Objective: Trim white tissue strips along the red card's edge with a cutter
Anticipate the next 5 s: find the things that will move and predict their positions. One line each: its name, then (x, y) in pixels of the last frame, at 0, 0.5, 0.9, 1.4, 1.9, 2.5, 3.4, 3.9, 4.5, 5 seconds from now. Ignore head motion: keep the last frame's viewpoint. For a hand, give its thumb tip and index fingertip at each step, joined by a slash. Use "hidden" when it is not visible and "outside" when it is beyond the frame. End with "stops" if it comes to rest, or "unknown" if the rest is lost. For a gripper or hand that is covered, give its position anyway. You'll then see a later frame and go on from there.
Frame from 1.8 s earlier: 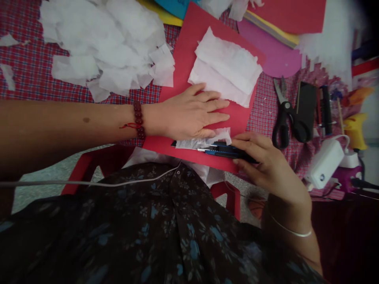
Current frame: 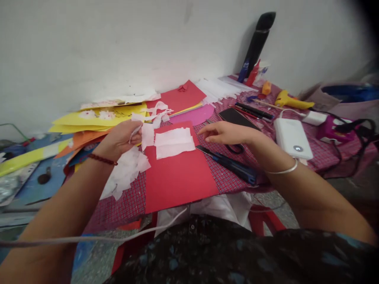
white tissue strip: (147, 136) (155, 116) stops
white tissue strip: (174, 137) (174, 137) (174, 137) (178, 138) (159, 133) (188, 156) (188, 141) (184, 164) (180, 192) (180, 174)
left hand: (147, 125)/(136, 128) (159, 104)/(157, 105) (160, 100)/(153, 95) (176, 147)/(176, 138) (157, 125)/(162, 135) (191, 155)/(190, 160) (176, 138)/(172, 141) (162, 156)/(176, 161) (172, 186)/(175, 181) (180, 180)/(175, 168)
right hand: (206, 140)/(197, 140) (200, 134)/(193, 134) (201, 135)/(192, 135) (202, 134)/(194, 135) (199, 138)/(193, 136) (194, 144)/(194, 148) (195, 136)/(196, 139) (202, 164)/(188, 166) (174, 190)/(174, 164) (169, 165)/(176, 162)

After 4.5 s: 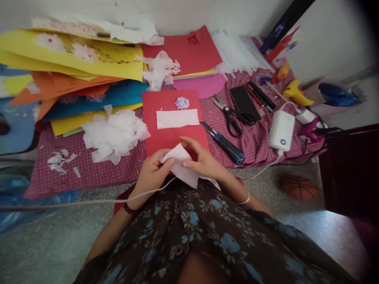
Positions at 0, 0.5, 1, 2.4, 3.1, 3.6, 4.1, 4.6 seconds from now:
white tissue strip: (182, 165) (183, 149) (171, 152) (181, 152) (178, 149) (184, 151) (181, 152) (179, 152)
left hand: (176, 160)/(178, 155) (184, 155)/(177, 142) (158, 148)/(154, 148) (164, 142)/(163, 149) (161, 140)/(158, 142) (161, 158)/(167, 160) (160, 160)/(163, 160) (154, 148)/(154, 150)
right hand: (178, 164)/(177, 139) (176, 141)/(179, 137) (188, 147)/(186, 137) (195, 143)/(198, 146) (194, 145)/(196, 145) (205, 152)/(204, 155) (205, 156)/(200, 158) (205, 149)/(205, 151)

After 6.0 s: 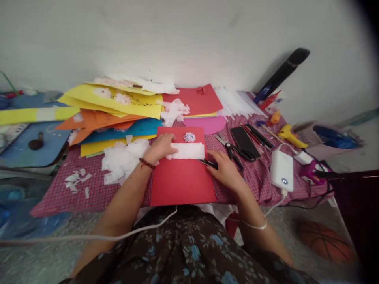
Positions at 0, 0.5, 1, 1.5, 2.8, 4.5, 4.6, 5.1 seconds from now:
blue and black utility cutter: (212, 165) (219, 157) (237, 174) stops
white tissue strip: (186, 150) (188, 145) (184, 151) (174, 155) (181, 147) (180, 138) stops
white tissue strip: (186, 153) (188, 148) (183, 152) (173, 157) (181, 148) (179, 138) stops
left hand: (173, 150)/(175, 142) (175, 142)/(177, 142) (182, 145)/(183, 127) (174, 131)/(173, 125) (173, 135)/(168, 141) unknown
right hand: (209, 164)/(204, 151) (213, 159)/(213, 146) (181, 154)/(183, 149) (174, 153)/(176, 157) (184, 148)/(184, 145) (193, 135)/(195, 138) stops

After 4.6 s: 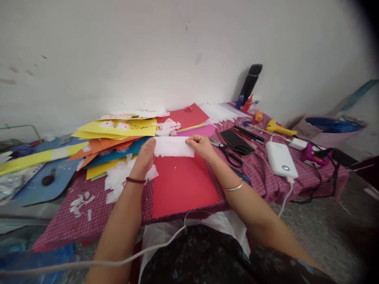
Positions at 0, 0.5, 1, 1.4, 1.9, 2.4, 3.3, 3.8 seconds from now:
white tissue strip: (174, 146) (174, 148) (174, 148) (176, 149) (181, 164) (184, 158) (177, 149) (180, 175)
white tissue strip: (174, 148) (175, 150) (173, 150) (176, 150) (182, 166) (186, 160) (179, 151) (181, 178)
left hand: (160, 139)/(160, 140) (166, 146)/(162, 140) (163, 143)/(155, 145) (162, 141)/(154, 148) (174, 156)/(176, 161) (179, 159)/(175, 163) (165, 146)/(163, 146) (160, 191)/(169, 187)
right hand: (184, 141)/(188, 145) (185, 142)/(190, 145) (185, 141)/(185, 136) (186, 141)/(191, 143) (184, 151)/(189, 153) (189, 145)/(194, 147) (187, 145)/(190, 146) (207, 188)/(199, 184)

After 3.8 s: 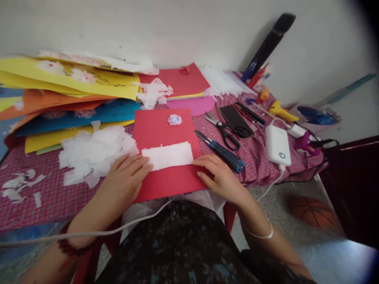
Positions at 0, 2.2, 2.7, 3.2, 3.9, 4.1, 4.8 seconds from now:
blue and black utility cutter: (221, 151) (221, 151) (216, 148) (222, 146) (225, 158) (226, 161) (230, 163)
white tissue strip: (168, 155) hidden (171, 149) (169, 151) (173, 164) (177, 162) (173, 164)
white tissue strip: (168, 157) (138, 128) stops
right hand: (199, 172)/(190, 167) (177, 148)/(170, 137) (222, 163)/(218, 149) (227, 160)/(221, 148) (232, 172)/(225, 155) (235, 174)/(226, 158) (239, 175)/(229, 162)

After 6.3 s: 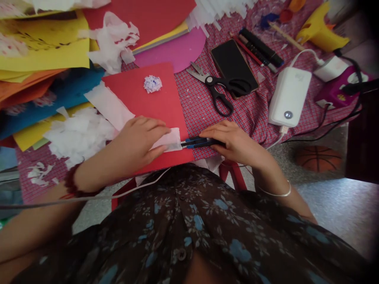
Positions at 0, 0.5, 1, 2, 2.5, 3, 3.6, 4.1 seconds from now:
blue and black utility cutter: (195, 143) (198, 142) (206, 139) (216, 150) (213, 144) (206, 147) (211, 152) (207, 149)
white tissue strip: (159, 140) (156, 140) (166, 143) (171, 152) (171, 152) (171, 151) (167, 147) (168, 148)
left hand: (167, 143)/(171, 132) (148, 158)/(153, 156) (156, 157)/(155, 162) (195, 128)/(197, 108) (197, 129)/(198, 109) (197, 128)/(198, 108) (185, 122)/(190, 103) (179, 137)/(187, 118)
right hand: (212, 144)/(197, 140) (213, 143)/(197, 139) (221, 141)/(205, 136) (232, 153)/(218, 145) (228, 148)/(214, 142) (220, 149)/(204, 145) (224, 158)/(210, 149) (219, 152)/(204, 145)

